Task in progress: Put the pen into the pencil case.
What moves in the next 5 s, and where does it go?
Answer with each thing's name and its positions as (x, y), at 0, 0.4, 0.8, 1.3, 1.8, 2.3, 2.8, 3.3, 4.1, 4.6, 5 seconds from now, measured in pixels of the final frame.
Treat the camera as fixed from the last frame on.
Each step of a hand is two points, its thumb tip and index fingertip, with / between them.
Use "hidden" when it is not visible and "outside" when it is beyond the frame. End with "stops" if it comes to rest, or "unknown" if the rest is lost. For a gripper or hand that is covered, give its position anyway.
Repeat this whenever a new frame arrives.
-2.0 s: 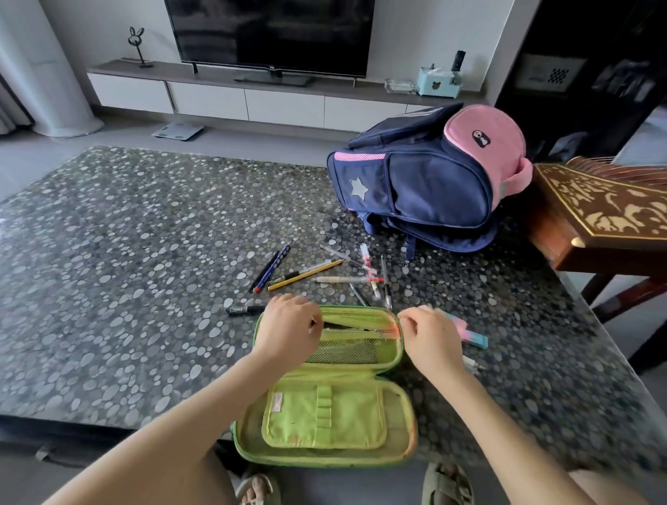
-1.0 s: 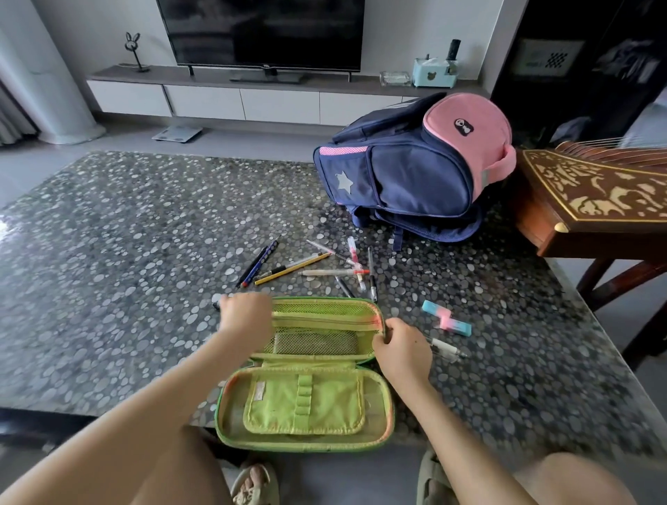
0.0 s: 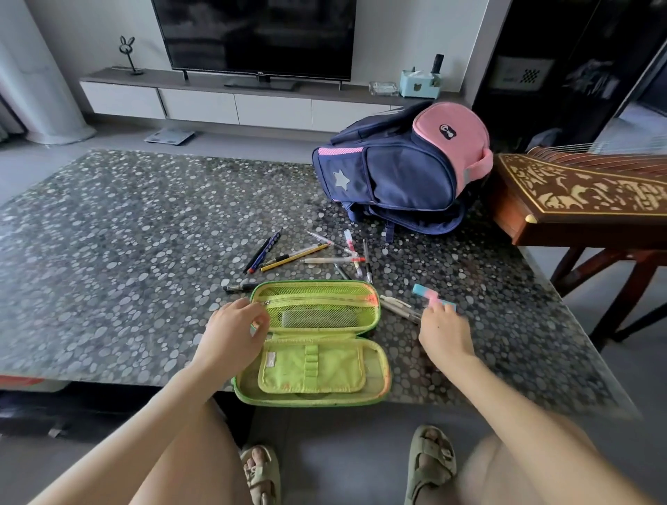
clear pen with white grip: (401, 307) (362, 334) (307, 396) (314, 394) stops
clear pen with black grip: (367, 261) (367, 261) (367, 261) (367, 261) (362, 233) (289, 322) (294, 346) (303, 347) stops
yellow pencil: (295, 257) (295, 257) (295, 257) (295, 257) (295, 257) (295, 257) (295, 257) (295, 257) (301, 255) (280, 269) (286, 365)
left hand: (265, 319)/(269, 320) (276, 357)/(274, 349) (265, 340)/(276, 339) (284, 297)/(292, 295) (305, 265)/(308, 265) (285, 328)/(293, 315) (291, 360)/(296, 354) (295, 350)/(293, 344) (285, 260)/(284, 254) (245, 270)/(257, 269) (233, 299)/(247, 286)
right hand: (429, 322)/(430, 316) (383, 351)/(385, 346) (327, 389)/(339, 391) (399, 277)/(400, 288) (364, 257)/(369, 270) (344, 339)/(345, 332) (347, 357)/(348, 352) (340, 345)/(341, 342) (323, 291)/(325, 295) (334, 309)/(335, 313) (337, 326)/(339, 333)

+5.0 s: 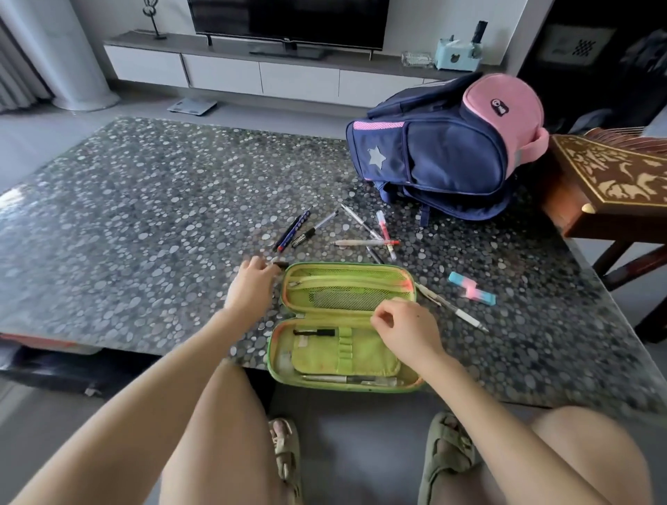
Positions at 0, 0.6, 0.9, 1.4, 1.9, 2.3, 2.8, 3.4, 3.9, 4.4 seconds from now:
yellow pencil: (312, 346) outside outside outside outside (335, 495) (354, 414) (311, 331) (352, 340) (331, 339)
left hand: (265, 278)/(279, 265) (331, 327)/(336, 321) (361, 482)/(367, 478) outside outside (317, 498)/(325, 493) (337, 415)/(338, 408) (283, 333)/(289, 331) (334, 343)/(336, 344) (286, 251)/(290, 251)
right hand: (373, 312)/(374, 319) (366, 391)/(364, 394) outside outside outside outside/(344, 498) (369, 414)/(367, 408) (387, 337)/(383, 334) (381, 336)/(380, 332) (370, 312)/(374, 314)

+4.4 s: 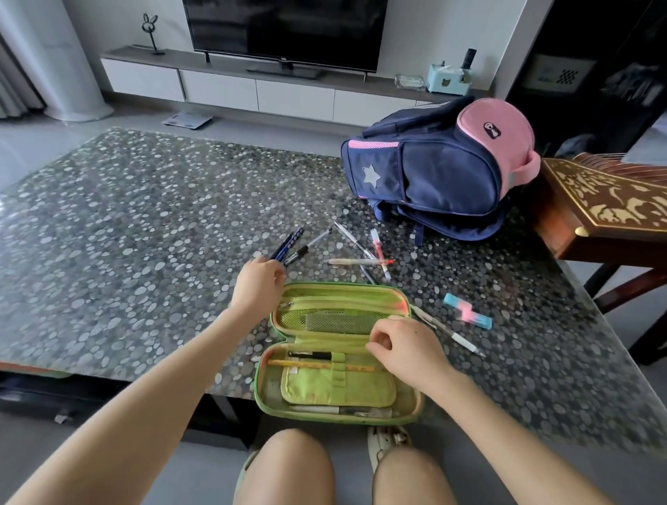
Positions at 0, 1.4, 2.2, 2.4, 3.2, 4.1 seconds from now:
gel pen with black grip: (306, 247) (286, 365) (331, 371) stops
black capped pen: (264, 284) (264, 284) (267, 284) (271, 284) (289, 379) (338, 380)
left hand: (278, 270)/(282, 269) (236, 382)/(264, 370) (256, 295)/(261, 284) (269, 285)/(274, 274) (233, 408)/(251, 394) (299, 354)/(300, 343)
right hand: (364, 336)/(369, 338) (375, 371)/(373, 372) (361, 334)/(362, 339) (361, 334)/(361, 338) (382, 382)/(378, 375) (384, 363)/(373, 358)

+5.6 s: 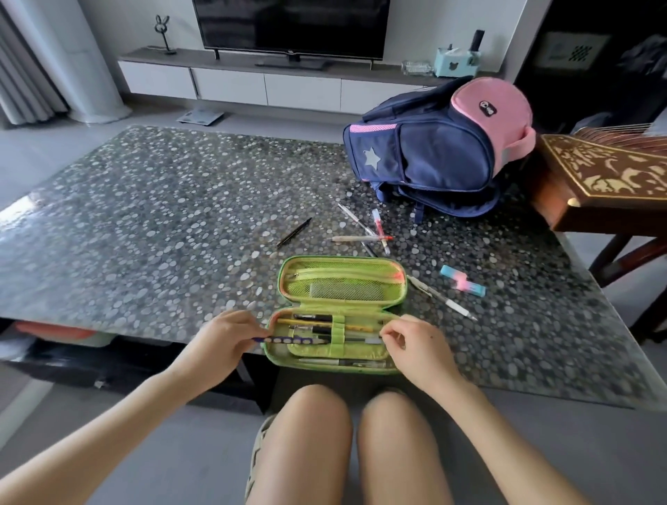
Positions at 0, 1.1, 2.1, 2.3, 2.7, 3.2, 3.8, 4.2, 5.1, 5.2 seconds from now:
blue dotted pencil: (289, 339) (331, 348) stops
translucent pen with red tip: (362, 238) (362, 238) (429, 286) (434, 289) (347, 340) (347, 361) (341, 361) stops
white pen: (442, 298) (442, 298) (440, 290) (440, 289) (344, 335) (341, 355) (336, 352) stops
slim black pen: (294, 232) (294, 232) (294, 232) (294, 232) (294, 232) (294, 232) (294, 232) (296, 231) (330, 300) (333, 328)
red and white pen: (380, 230) (380, 230) (380, 230) (380, 230) (380, 230) (380, 230) (380, 230) (381, 225) (384, 210) (371, 215)
dark gel pen: (368, 250) (368, 250) (368, 250) (368, 250) (368, 250) (368, 250) (368, 250) (368, 250) (391, 241) (394, 239)
left hand: (251, 343)/(267, 336) (303, 272)/(304, 270) (337, 261)/(336, 251) (322, 268)/(322, 259) (302, 304)/(300, 297) (319, 348)/(315, 350) (300, 288)/(301, 285) (289, 237)/(282, 231) (313, 296)/(317, 290) (317, 319)/(320, 312)
right hand: (385, 332)/(380, 335) (396, 264)/(393, 272) (450, 301)/(455, 302) (454, 300)/(458, 301) (372, 353)/(375, 351) (360, 371)/(360, 355) (357, 302)/(354, 303) (368, 247)/(382, 253) (388, 227)/(399, 240) (381, 237)/(390, 248)

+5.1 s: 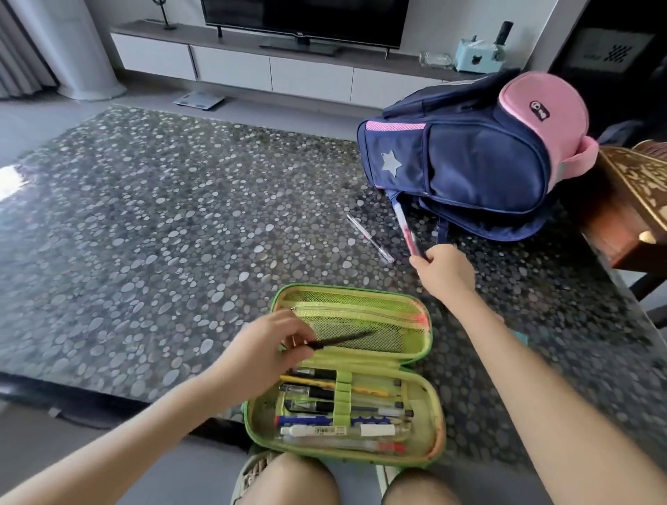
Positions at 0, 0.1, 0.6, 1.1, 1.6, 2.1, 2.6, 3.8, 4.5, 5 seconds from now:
slim black pen: (333, 340) (336, 376) (332, 365) stops
red and white pen: (406, 231) (393, 241) (326, 366) (326, 380) (352, 382) (331, 405) stops
dark gel pen: (415, 274) (420, 273) (346, 370) (334, 386) (334, 386) (334, 386) (334, 386) (334, 386) hidden hidden
slim clear pen: (370, 238) (370, 238) (370, 238) (370, 238) (369, 237) (335, 291) (329, 395) hidden hidden hidden
pink and blue eraser: (517, 336) (517, 336) (517, 336) (517, 336) (517, 336) (517, 336) (517, 336) (487, 309) (432, 399) (423, 417)
left hand: (313, 347)/(319, 338) (317, 378)/(321, 369) (294, 361)/(298, 348) (302, 337)/(308, 339) (347, 364)/(344, 355) (294, 361)/(299, 354) (289, 364)/(310, 366) (340, 353)/(345, 352) (399, 443)/(403, 421) (346, 390)/(349, 374)
right hand: (410, 253)/(423, 270) (405, 271)/(416, 288) (347, 372)/(353, 361) (333, 351)/(341, 349) (379, 245)/(391, 246) (370, 312)/(366, 311) (375, 429)/(384, 433) (490, 302)/(497, 302) (421, 385)/(436, 410) (406, 405)/(433, 410)

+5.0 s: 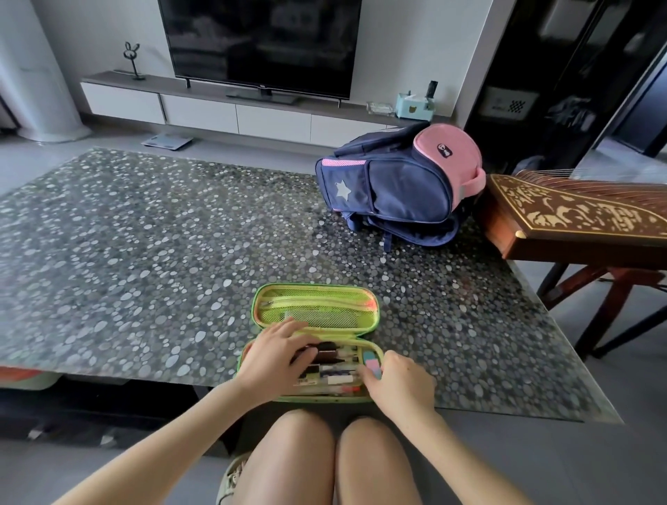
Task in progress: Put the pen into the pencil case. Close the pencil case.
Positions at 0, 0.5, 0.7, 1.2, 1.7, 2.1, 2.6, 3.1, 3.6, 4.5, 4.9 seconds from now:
green pencil case: (315, 340) (315, 342) (315, 340) (317, 363) (326, 366) (334, 345) (324, 345) (324, 345) (323, 343) (317, 349) (323, 348)
left hand: (315, 349)/(317, 344) (268, 277)/(256, 278) (275, 274)/(275, 277) (278, 348)/(275, 338) (286, 411)/(292, 345) (307, 386)/(304, 336) (279, 308)/(286, 321) (229, 339)/(248, 329) (319, 372)/(316, 403) (273, 387)/(303, 314) (276, 365)/(312, 312)
right hand: (360, 358)/(380, 363) (376, 351)/(392, 366) (363, 365)/(387, 374) (382, 360)/(390, 328) (373, 420)/(374, 358) (327, 372)/(320, 317) (326, 372)/(319, 321) (329, 377)/(323, 325) (325, 366)/(321, 318) (388, 373)/(397, 388) (366, 307)/(367, 307)

